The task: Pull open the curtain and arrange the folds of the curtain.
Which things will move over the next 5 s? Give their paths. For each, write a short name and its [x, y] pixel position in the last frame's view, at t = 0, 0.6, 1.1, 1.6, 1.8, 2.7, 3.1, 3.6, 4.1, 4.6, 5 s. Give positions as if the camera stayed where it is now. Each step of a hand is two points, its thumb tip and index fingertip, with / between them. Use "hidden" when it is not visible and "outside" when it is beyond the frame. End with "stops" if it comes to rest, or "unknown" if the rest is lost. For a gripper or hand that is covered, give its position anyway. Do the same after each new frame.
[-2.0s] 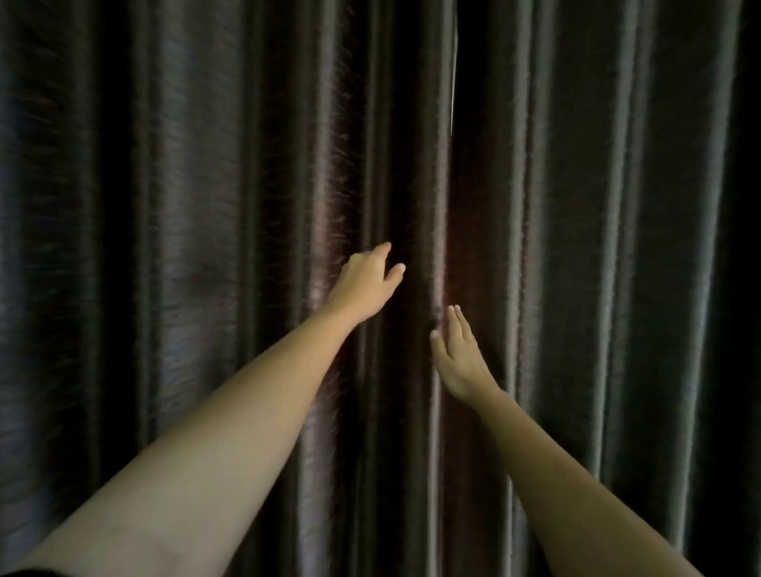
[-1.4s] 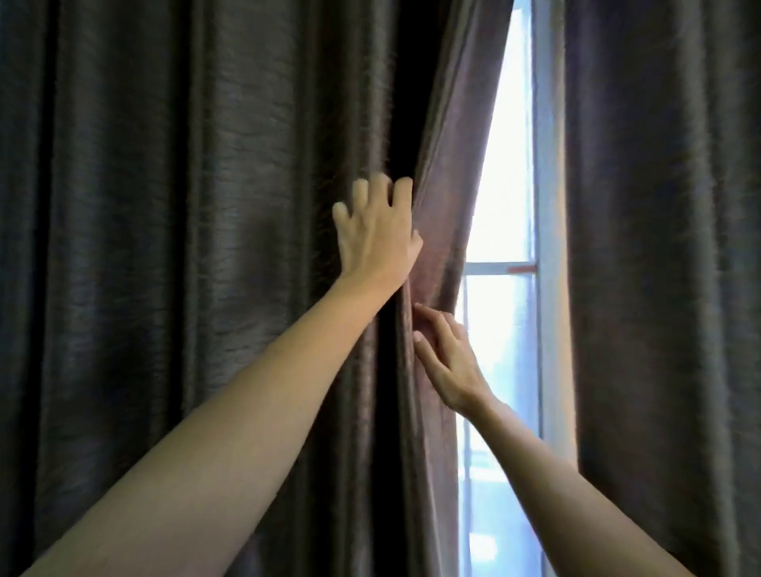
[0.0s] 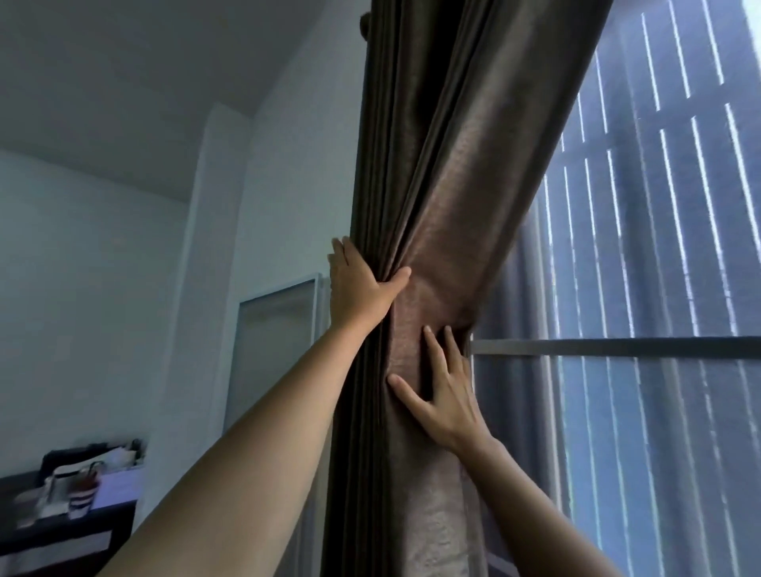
brown curtain panel: [422, 292] [360, 304] [351, 315] [414, 413] [414, 413] hidden hidden hidden hidden hidden hidden
left hand: [408, 268]/[342, 234] [339, 295]/[325, 294] [350, 309]/[311, 267] [463, 278]/[466, 214] [730, 263]/[694, 179] unknown
right hand: [393, 378]/[426, 322] [324, 366]/[358, 328] [331, 386]/[367, 343] [500, 438]/[528, 361] outside unknown

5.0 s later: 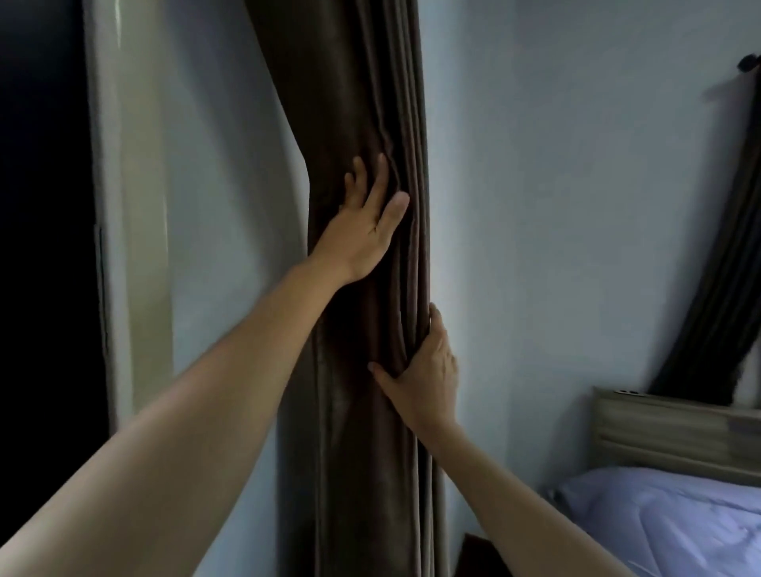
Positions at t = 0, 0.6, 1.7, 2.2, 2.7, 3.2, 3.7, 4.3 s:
brown curtain panel: [372, 297] [401, 361] outside outside outside outside outside outside
left hand: [404, 193]/[381, 156] [408, 226]/[326, 171] unknown
right hand: [370, 360]/[432, 302] [357, 488]/[395, 349] outside/[213, 452] [372, 526]/[269, 463] [400, 473]/[386, 434] outside outside outside

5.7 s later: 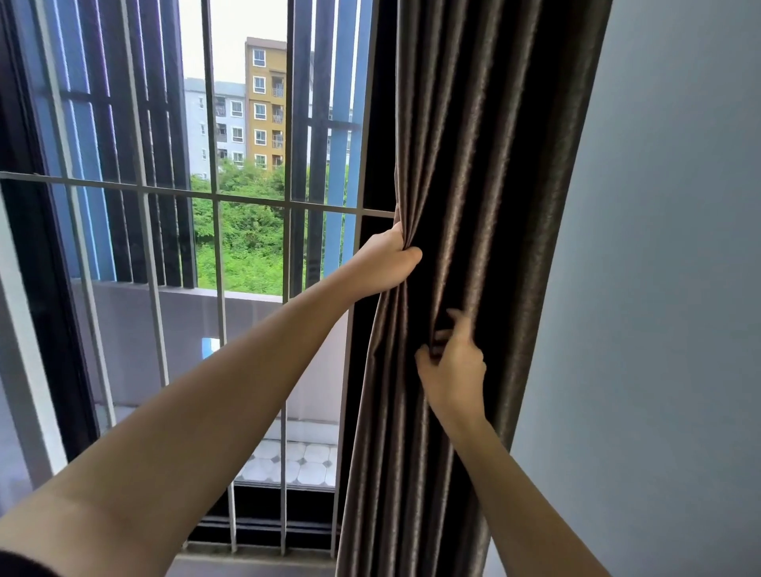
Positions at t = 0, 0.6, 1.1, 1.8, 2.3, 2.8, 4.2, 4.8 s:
brown curtain panel: [464, 285] [469, 293] [465, 297] [473, 303] [440, 314] [437, 321] [452, 272] [442, 273]
left hand: [411, 251]/[407, 230] [436, 261]/[428, 250] [427, 256]/[427, 241] [448, 263]/[442, 247] [448, 259]/[444, 238] [478, 278]/[460, 249] [421, 280]/[437, 263] [425, 265]/[423, 269]
right hand: [422, 348]/[441, 313] [404, 366]/[415, 343] [433, 348]/[430, 326] [502, 321]/[568, 297] [446, 394]/[436, 359] [425, 385]/[428, 352] [502, 244]/[457, 259] [468, 280]/[439, 268]

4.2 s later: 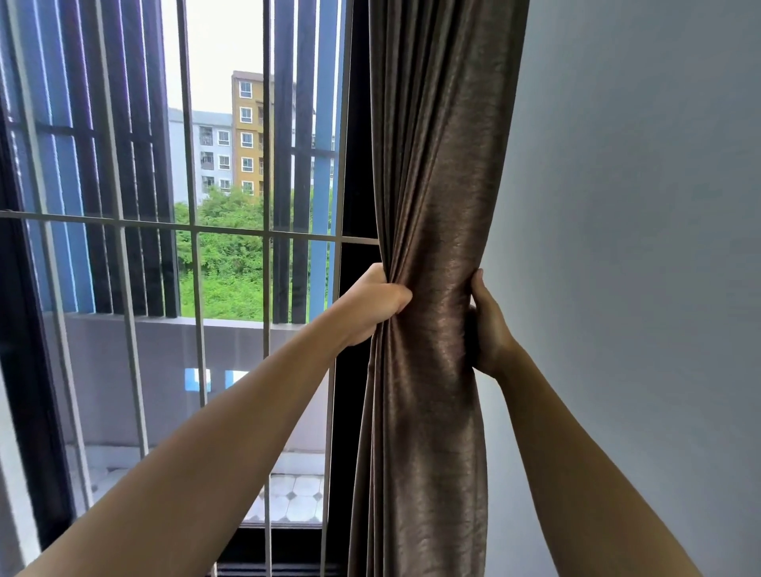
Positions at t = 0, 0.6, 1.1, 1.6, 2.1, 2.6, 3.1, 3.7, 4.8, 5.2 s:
brown curtain panel: [428, 297] [418, 299] [438, 309] [481, 326] [573, 340] [570, 338] [451, 342] [415, 322] [417, 328] [413, 329]
brown fabric tieback strap: hidden hidden hidden hidden [443, 500] [447, 490] [330, 393] [431, 451] [463, 420] [446, 410]
left hand: [397, 306]/[412, 289] [402, 291]/[400, 295] [435, 294]/[440, 292] [418, 330]/[423, 332] [440, 416]/[429, 416] [432, 414]/[431, 424] [367, 388]/[340, 381] [431, 420]/[427, 435] [441, 381]/[387, 365] [430, 375]/[387, 360]
right hand: [474, 268]/[434, 284] [443, 305]/[416, 293] [367, 347]/[420, 311] [453, 372]/[470, 336] [543, 362]/[550, 337] [537, 360]/[540, 342] [427, 361]/[437, 338] [385, 329]/[405, 308] [391, 304]/[406, 296] [440, 406]/[436, 342]

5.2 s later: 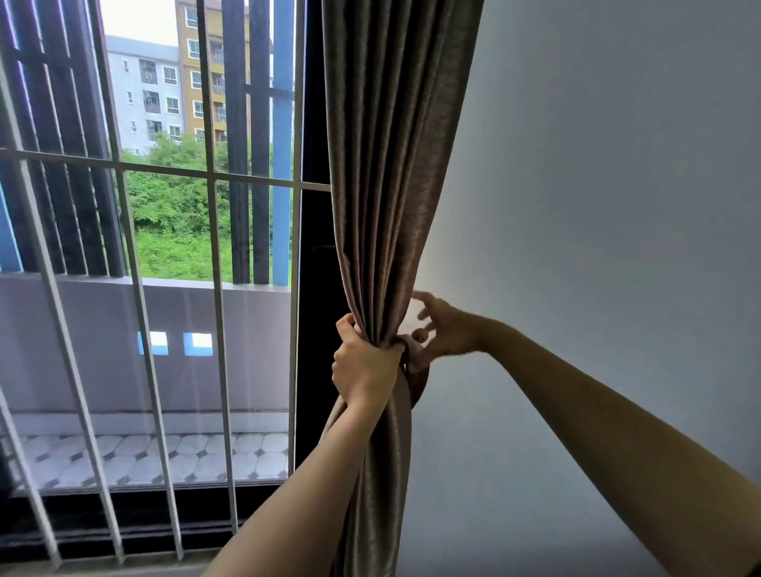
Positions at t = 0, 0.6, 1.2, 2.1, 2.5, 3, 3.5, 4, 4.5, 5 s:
brown fabric tieback strap: [415, 369] [403, 341] [383, 368] [377, 373] [374, 373] [375, 369] [376, 368] [372, 367] [360, 346] [366, 359]
left hand: [398, 334]/[353, 319] [400, 342]/[365, 313] [375, 353]/[384, 313] [361, 353]/[353, 346] [342, 328]/[342, 315] [353, 314]/[353, 313] [346, 316]/[344, 328] [346, 326]/[340, 330] [329, 326]/[308, 329] [360, 350]/[338, 341]
right hand: [407, 365]/[405, 299] [397, 334]/[399, 321] [375, 362]/[367, 329] [373, 369]/[368, 328] [370, 364]/[369, 318] [376, 364]/[375, 315] [370, 361]/[376, 309] [364, 371]/[401, 296] [356, 345]/[385, 302] [380, 357]/[398, 330]

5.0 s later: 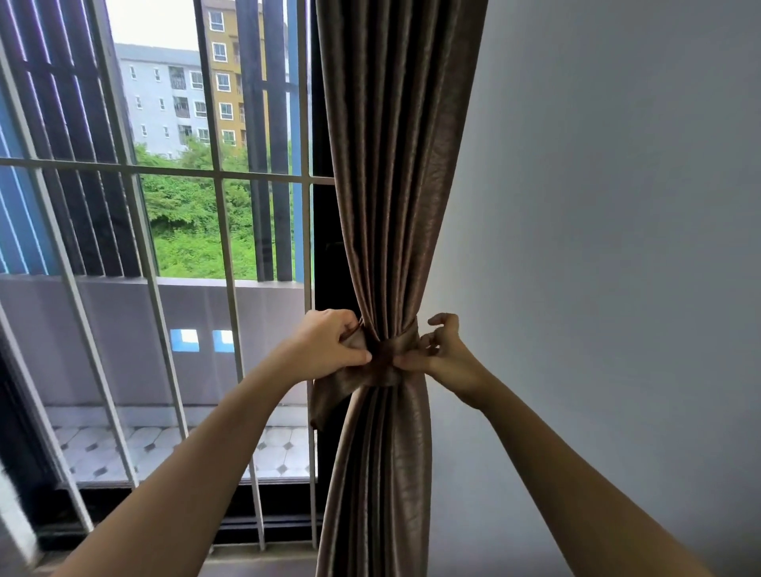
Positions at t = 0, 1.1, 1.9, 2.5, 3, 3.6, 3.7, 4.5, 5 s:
brown curtain panel: [389, 285] [399, 279] [405, 294] [398, 293] [401, 288] [402, 287] [401, 287] [406, 301] [406, 301]
brown fabric tieback strap: [380, 363] [412, 343] [408, 352] [404, 355] [403, 353] [401, 353] [401, 352] [402, 351] [401, 368]
left hand: [373, 353]/[350, 345] [409, 327]/[372, 299] [406, 342]/[380, 300] [399, 344]/[374, 304] [401, 345]/[376, 306] [400, 344]/[377, 305] [401, 347]/[378, 309] [368, 347]/[371, 362] [353, 382]/[355, 380]
right hand: [395, 360]/[415, 330] [471, 326]/[460, 325] [445, 351]/[443, 349] [436, 360]/[435, 350] [424, 364]/[428, 356] [434, 369]/[425, 358] [440, 379]/[422, 357] [433, 344]/[423, 352] [443, 384]/[446, 380]

